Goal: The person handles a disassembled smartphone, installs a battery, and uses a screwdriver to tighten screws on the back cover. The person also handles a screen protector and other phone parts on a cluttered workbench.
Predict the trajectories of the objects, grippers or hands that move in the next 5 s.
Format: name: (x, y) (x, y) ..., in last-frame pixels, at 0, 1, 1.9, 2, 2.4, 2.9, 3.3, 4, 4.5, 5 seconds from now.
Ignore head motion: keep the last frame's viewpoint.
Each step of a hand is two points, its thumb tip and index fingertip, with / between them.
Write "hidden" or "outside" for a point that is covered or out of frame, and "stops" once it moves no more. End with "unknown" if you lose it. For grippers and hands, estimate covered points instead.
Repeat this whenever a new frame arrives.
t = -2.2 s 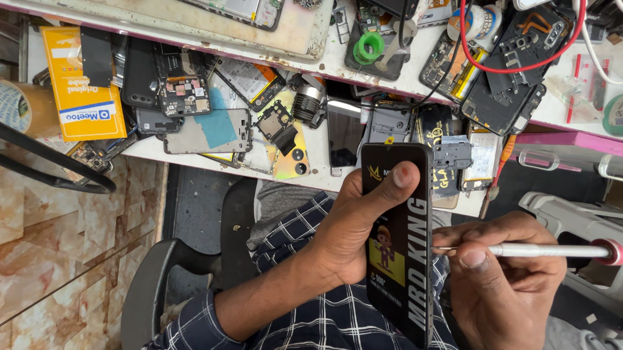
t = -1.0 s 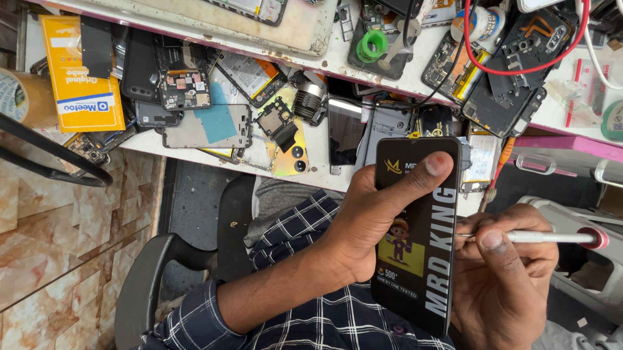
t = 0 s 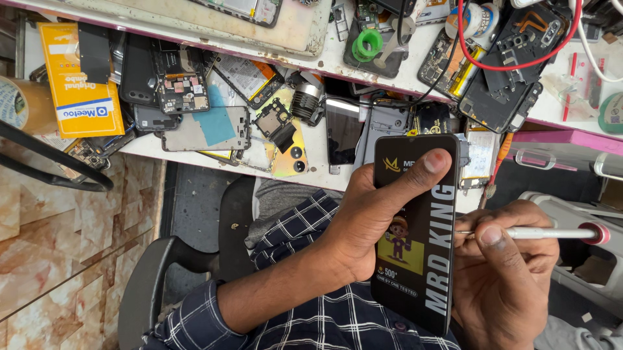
phone with MRD KING screen film: (416, 234) (414, 234) (406, 226) (405, 223) (401, 219) (398, 221) (396, 219) (365, 221) (357, 213) (410, 205)
silver screwdriver with pink cap: (538, 233) (536, 234) (529, 225) (529, 222) (523, 215) (523, 216) (522, 211) (441, 156) (432, 138) (432, 138)
left hand: (431, 161)/(440, 181) (430, 159)/(437, 186) (423, 154)/(433, 170) (422, 150)/(431, 171) (411, 144)/(422, 162) (410, 147)/(421, 162) (400, 149)/(413, 164) (348, 132)/(420, 175) (340, 132)/(413, 163) (436, 144)/(500, 154)
right hand: (488, 236)/(490, 241) (487, 237)/(488, 244) (481, 228)/(483, 233) (480, 222)/(479, 229) (474, 216)/(473, 222) (469, 215)/(469, 220) (478, 208)/(473, 214) (432, 182)/(441, 189) (428, 161)/(435, 172) (429, 237)/(406, 225)

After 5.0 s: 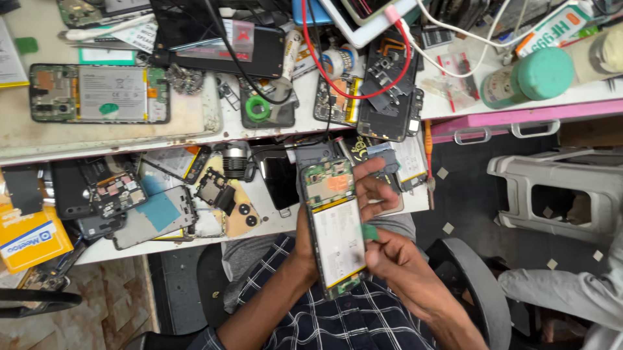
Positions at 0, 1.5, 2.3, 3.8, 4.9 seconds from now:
opened phone with copper-patched circuit board: (410, 159) (410, 159) (410, 159) (410, 159) (393, 164)
white battery with green pull tab: (410, 157) (410, 157) (410, 157) (410, 157) (393, 163)
left hand: (322, 176)/(383, 163) (318, 182)/(326, 193) unknown
right hand: (369, 248)/(351, 243) outside outside (395, 159)/(415, 143) (402, 148)/(414, 149)

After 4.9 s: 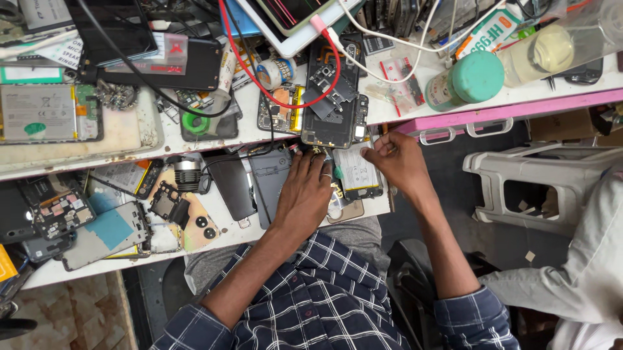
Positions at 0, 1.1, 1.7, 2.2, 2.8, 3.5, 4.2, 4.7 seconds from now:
opened phone with copper-patched circuit board: (356, 168) (357, 216) (319, 223) (301, 230) (278, 204) (283, 210) (291, 220) (290, 228)
white battery with green pull tab: (356, 167) (357, 226) (321, 241) (306, 252) (288, 216) (300, 220) (334, 223) (412, 187)
left hand: (326, 187)/(325, 164) (325, 221)/(330, 209) (253, 243)/(296, 214) (259, 255)/(298, 217) (240, 233)/(279, 193) (239, 244)/(290, 205) (249, 247)/(296, 206) (242, 237)/(285, 194)
right hand: (364, 152)/(376, 153) (373, 211)/(366, 197) (339, 226)/(345, 201) (304, 238)/(313, 200) (274, 266)/(277, 250) (289, 250)/(303, 257) (354, 241)/(359, 244) (435, 164)/(405, 158)

